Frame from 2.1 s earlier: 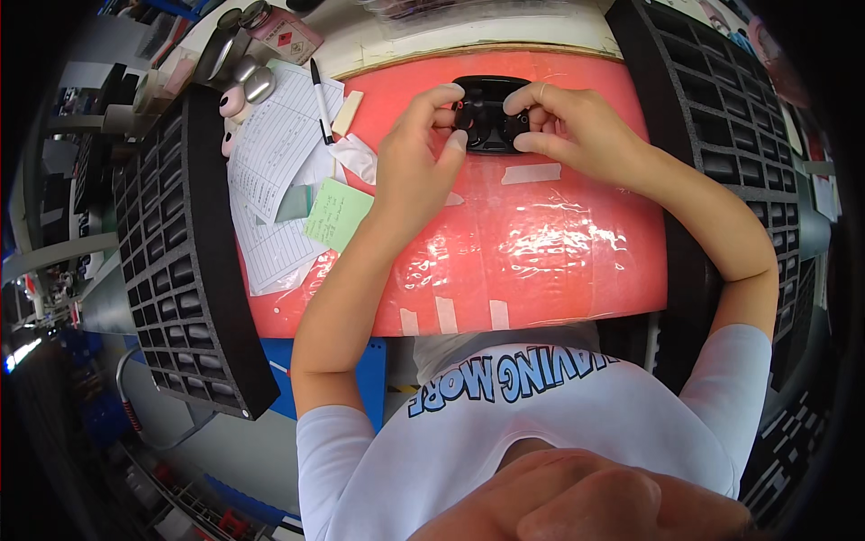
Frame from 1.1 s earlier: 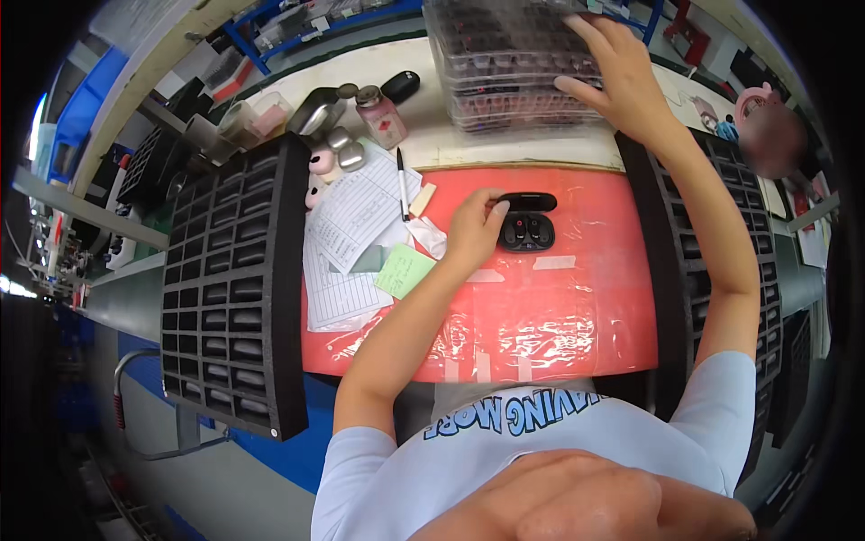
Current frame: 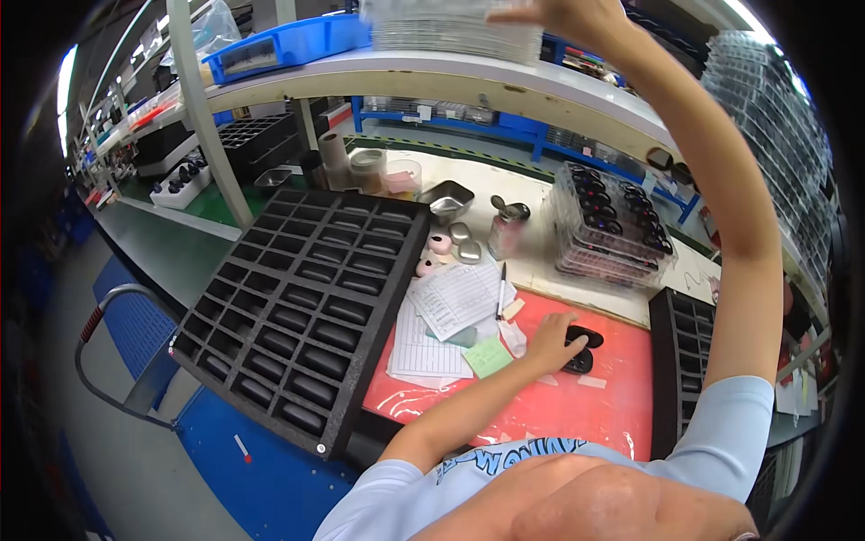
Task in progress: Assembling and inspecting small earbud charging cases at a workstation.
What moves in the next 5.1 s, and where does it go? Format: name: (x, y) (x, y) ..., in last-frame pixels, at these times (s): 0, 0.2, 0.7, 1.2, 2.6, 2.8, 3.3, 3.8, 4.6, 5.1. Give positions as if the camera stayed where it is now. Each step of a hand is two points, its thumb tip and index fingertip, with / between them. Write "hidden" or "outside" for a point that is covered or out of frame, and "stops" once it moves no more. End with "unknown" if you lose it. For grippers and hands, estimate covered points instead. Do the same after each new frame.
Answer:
black earbud charging case: (581, 353) (581, 353) (584, 352) (580, 353) (574, 351) (574, 351) (573, 352) (574, 355) (206, 320) hidden
black earbud charging case: hidden hidden hidden hidden (721, 317) (654, 313) (608, 335) stops
left hand: (582, 339)/(573, 317) (581, 338)/(574, 318) (586, 335)/(579, 318) (580, 333)/(572, 316) (554, 315)/(560, 320) (554, 316)/(560, 321) (557, 317)/(564, 324) (568, 375)/(571, 332) (211, 316)/(198, 303) (294, 326)/(260, 315)
right hand: (506, 40)/outside outside outside (479, 13)/outside (717, 320)/(719, 307) (674, 313)/(672, 298) (612, 331)/(610, 316) (610, 314)/(606, 310) (607, 318)/(602, 305) (611, 342)/(605, 310)

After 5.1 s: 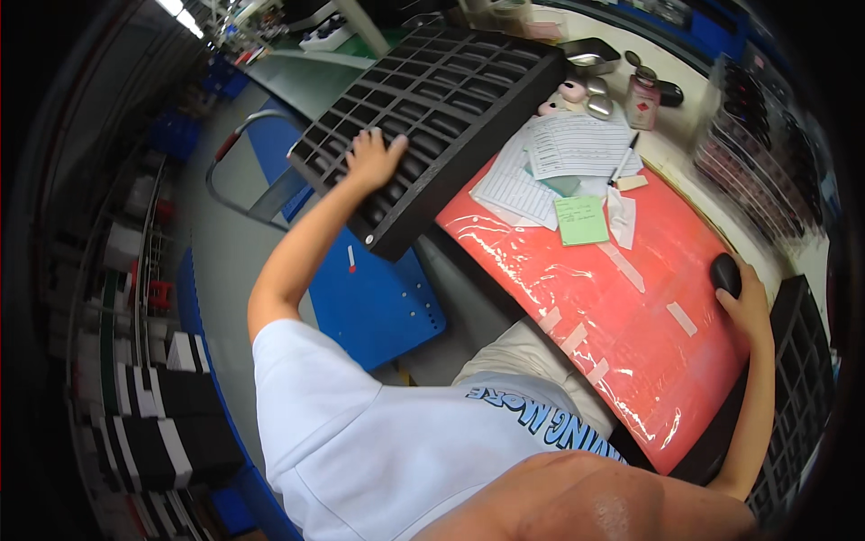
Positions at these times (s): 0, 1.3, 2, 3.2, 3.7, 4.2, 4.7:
black earbud charging case: (726, 276) (696, 265) stops
black ear-hook earbud: hidden hidden hidden (719, 222) (689, 249) stops
black ear-hook earbud: hidden hidden hidden hidden (714, 268) (721, 251) (719, 253)
left hand: (402, 140)/(375, 129) (680, 270)/(687, 234) (681, 246)/(688, 230) (689, 231)/(694, 208) (680, 246)/(696, 241) (682, 253)/(699, 239) (683, 252)/(697, 238)
right hand: (726, 295)/(735, 254) (746, 130)/(748, 111) (747, 106)/(752, 114) (735, 233)/(739, 223) (723, 272)/(711, 254) (729, 264)/(726, 244) (727, 262)/(723, 245)

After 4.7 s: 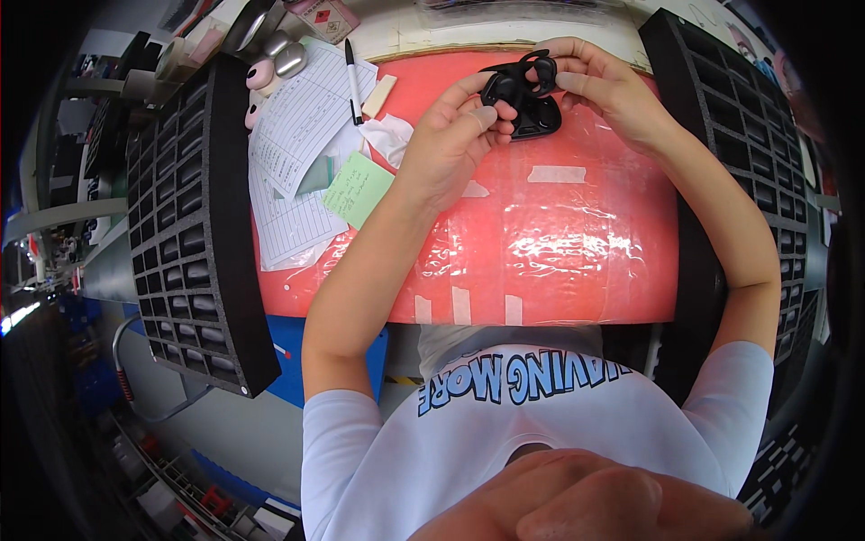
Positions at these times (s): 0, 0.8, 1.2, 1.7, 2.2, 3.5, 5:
black earbud charging case: (530, 108) (530, 108) (521, 103) (529, 96) (454, 82) stops
black earbud charging case: hidden hidden hidden hidden (747, 47) (561, 90) (561, 90)
black ear-hook earbud: (501, 92) (501, 101) hidden hidden hidden (441, 94) (441, 94)
black ear-hook earbud: (539, 72) (540, 99) (468, 93) stops
left hand: (493, 113)/(498, 79) (497, 124)/(491, 87) (495, 135)/(506, 110) (528, 141)/(544, 117) (467, 120)/(484, 103) (534, 163)/(519, 106) (537, 67)/(550, 52)
right hand: (559, 73)/(538, 55) (552, 102)/(536, 72) (593, 42)/(579, 14) (745, 74)/(743, 60) unknown

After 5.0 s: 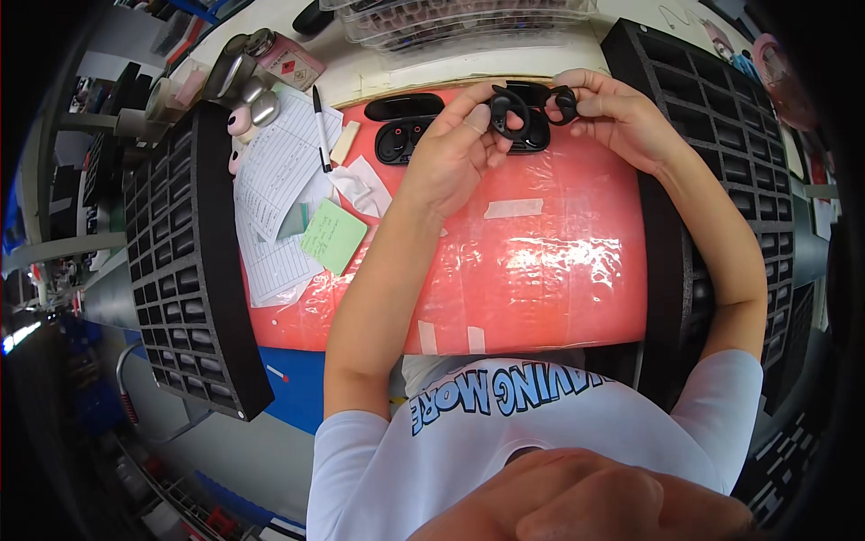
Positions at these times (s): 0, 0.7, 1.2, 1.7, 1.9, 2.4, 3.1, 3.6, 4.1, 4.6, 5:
black earbud charging case: (526, 122) (526, 122) (526, 122) (520, 119) (522, 115) (507, 107) (497, 107) stops
black earbud charging case: hidden hidden hidden hidden hidden hidden (594, 165) (579, 123) stops
black ear-hook earbud: (506, 112) (497, 104) (499, 124) hidden hidden hidden (488, 121) stops
black ear-hook earbud: (562, 104) (551, 107) (533, 128) (519, 127) stops
left hand: (484, 105)/(500, 86) (490, 116)/(489, 83) (498, 141)/(493, 101) (512, 141)/(513, 109) (530, 155)/(540, 128) (517, 147)/(523, 116) (603, 205)/(574, 125) (564, 163)/(527, 109) (557, 161)/(543, 117) (498, 116)/(470, 77) (510, 114)/(520, 97)
right hand: (579, 104)/(554, 86) (565, 107)/(545, 92) (551, 125)/(536, 102) (594, 68)/(589, 54) (718, 54)/(721, 50) (739, 148)/(729, 119) (630, 165)/(592, 110) (605, 92)/(588, 71) outside outside (586, 98)/(560, 104)

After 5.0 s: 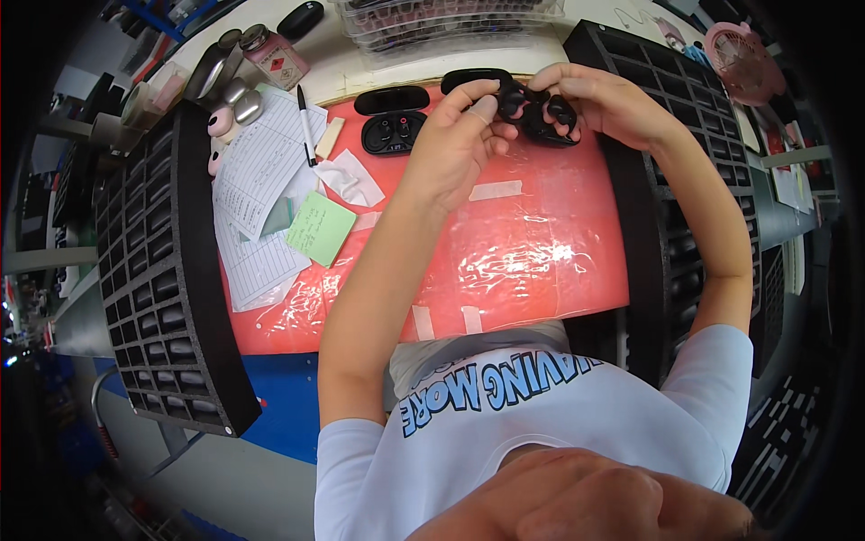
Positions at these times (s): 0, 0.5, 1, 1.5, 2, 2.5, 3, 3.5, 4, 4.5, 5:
black earbud charging case: hidden hidden hidden hidden hidden hidden hidden (706, 117) (462, 133) (475, 175) (471, 183)
black ear-hook earbud: (512, 100) (507, 102) (517, 120) (540, 115) (543, 124) stops
left hand: (493, 102)/(500, 88) (488, 106)/(496, 82) (511, 131)/(512, 101) (536, 135)/(537, 102) (633, 298)/(647, 293) outside outside (506, 166)/(521, 144) (474, 164)/(442, 123) (431, 141)/(414, 117) unknown
right hand: (560, 85)/(536, 92) (586, 95)/(565, 85) (570, 117)/(565, 104) (561, 99)/(562, 96) (559, 93)/(560, 90) (671, 113)/(672, 89) (686, 135)/(684, 118) (715, 110)/(706, 99) (488, 158)/(462, 114) (496, 144)/(480, 128) (484, 150)/(466, 120)

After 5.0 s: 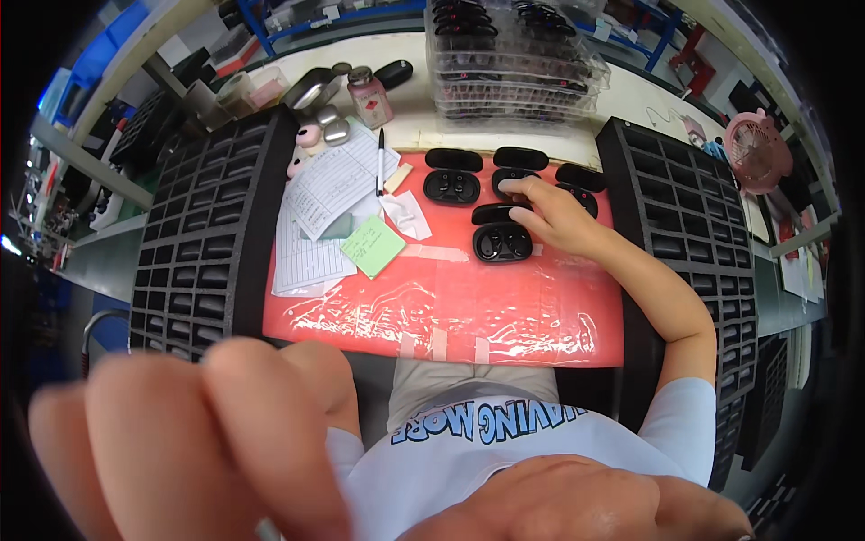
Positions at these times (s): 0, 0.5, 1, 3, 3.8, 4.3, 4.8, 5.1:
right hand: (515, 212)/(506, 187) (517, 208)/(508, 184) (556, 172)/(548, 139) (784, 333)/(737, 308) unknown

